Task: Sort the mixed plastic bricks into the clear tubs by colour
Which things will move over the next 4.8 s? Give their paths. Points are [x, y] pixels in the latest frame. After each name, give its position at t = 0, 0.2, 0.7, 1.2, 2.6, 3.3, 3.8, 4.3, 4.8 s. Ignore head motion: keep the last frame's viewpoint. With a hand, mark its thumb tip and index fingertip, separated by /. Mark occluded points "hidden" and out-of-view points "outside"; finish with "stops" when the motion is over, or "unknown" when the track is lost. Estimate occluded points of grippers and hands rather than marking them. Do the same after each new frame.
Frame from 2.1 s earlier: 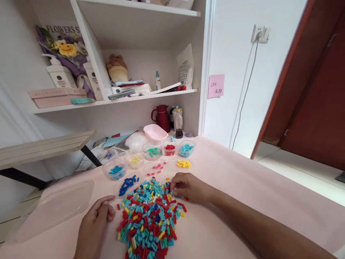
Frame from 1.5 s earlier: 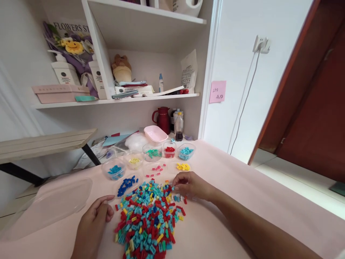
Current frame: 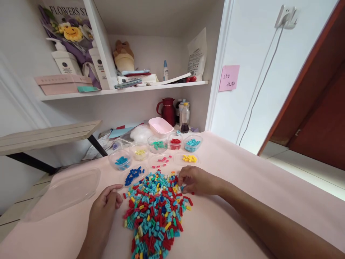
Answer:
small pink brick: hidden hidden [180, 178] [165, 160] hidden hidden hidden hidden hidden
pale yellow brick: hidden hidden hidden hidden hidden [179, 180] [136, 153] hidden hidden
right hand: [185, 193]/[182, 188] [183, 189]/[183, 188] [181, 182]/[183, 183] [166, 162]/[169, 163] [181, 183]/[183, 184] [184, 182]/[181, 181] [136, 155]/[138, 154] [147, 157]/[147, 159] [187, 178]/[187, 179]

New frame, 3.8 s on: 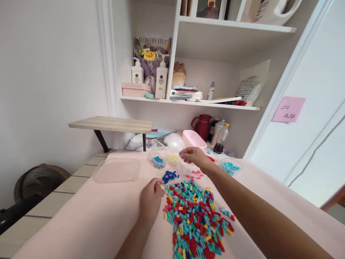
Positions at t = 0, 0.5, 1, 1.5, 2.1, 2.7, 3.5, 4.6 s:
light blue brick: [226, 213] [226, 213] [226, 213] [226, 213] [228, 202] [229, 191] [231, 162] hidden
right hand: [181, 156]/[181, 156] [192, 162]/[189, 163] [232, 196]/[229, 198] [235, 201]/[236, 208] [234, 216]/[229, 210] [232, 189]/[232, 191] [235, 163]/[233, 163] [227, 190]/[217, 189]

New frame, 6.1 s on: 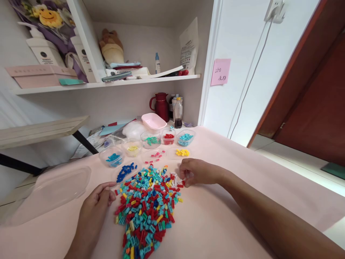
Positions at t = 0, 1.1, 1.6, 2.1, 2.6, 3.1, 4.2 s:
small red brick: [184, 183] [180, 180] [179, 178] [171, 127] hidden hidden hidden
right hand: [188, 185]/[185, 181] [184, 184]/[181, 181] [183, 178]/[181, 179] [173, 130]/[172, 130] [173, 142]/[170, 148] [175, 173]/[169, 176] [180, 179]/[175, 178]

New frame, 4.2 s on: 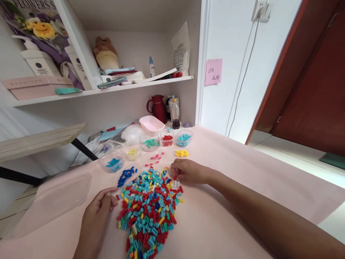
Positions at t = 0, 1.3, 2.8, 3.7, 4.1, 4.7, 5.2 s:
small red brick: [175, 177] [175, 177] [175, 177] [175, 175] [176, 173] [174, 167] [168, 130]
right hand: [180, 180]/[175, 179] [178, 171]/[174, 173] [181, 174]/[172, 173] [179, 178]/[173, 178] [178, 176]/[174, 176] [175, 168]/[174, 170] [168, 133]/[167, 127]

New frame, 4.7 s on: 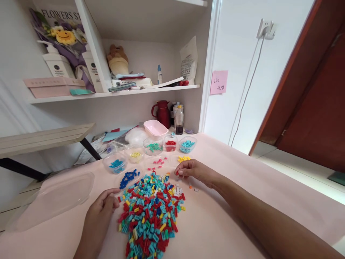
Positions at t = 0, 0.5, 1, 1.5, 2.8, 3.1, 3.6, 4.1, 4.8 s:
small red brick: [177, 173] [172, 136] hidden hidden hidden hidden hidden hidden hidden
left hand: [114, 194]/[118, 192] [114, 196]/[118, 191] [114, 196]/[119, 192] [116, 195]/[119, 191] [117, 195]/[120, 192] [118, 195]/[121, 193] [119, 196]/[122, 192] [119, 196]/[123, 193] [123, 199]/[126, 198]
right hand: [179, 174]/[177, 176] [172, 138]/[172, 132] [185, 162]/[185, 167] [185, 184]/[180, 180] [179, 181]/[174, 181] [189, 202]/[186, 195] [190, 205]/[189, 199] [191, 203]/[191, 199] [195, 195]/[190, 191]

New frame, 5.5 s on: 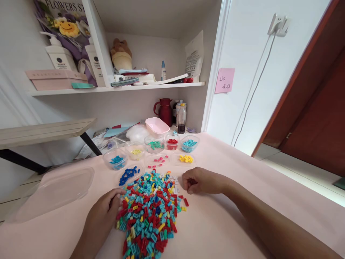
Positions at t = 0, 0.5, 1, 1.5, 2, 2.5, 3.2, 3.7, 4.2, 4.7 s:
bunch of red bricks: [191, 182] [191, 186] [188, 191] [188, 191] [188, 191] [188, 191] [190, 193] [190, 195] [186, 188] [184, 177]
left hand: [121, 194]/[125, 194] [121, 194]/[125, 193] [121, 194]/[125, 194] [121, 194]/[125, 193] [121, 195]/[124, 194] [121, 195]/[125, 194] [121, 194]/[126, 193] [121, 194]/[126, 193] [119, 193]/[125, 193] [112, 194]/[119, 192]
right hand: [194, 192]/[190, 192] [192, 201]/[189, 198] [190, 207]/[189, 199] [191, 207]/[189, 199] [191, 207]/[189, 199] [191, 205]/[189, 199] [194, 205]/[192, 197] [194, 205]/[194, 198] [188, 201]/[188, 195] [183, 183]/[186, 180]

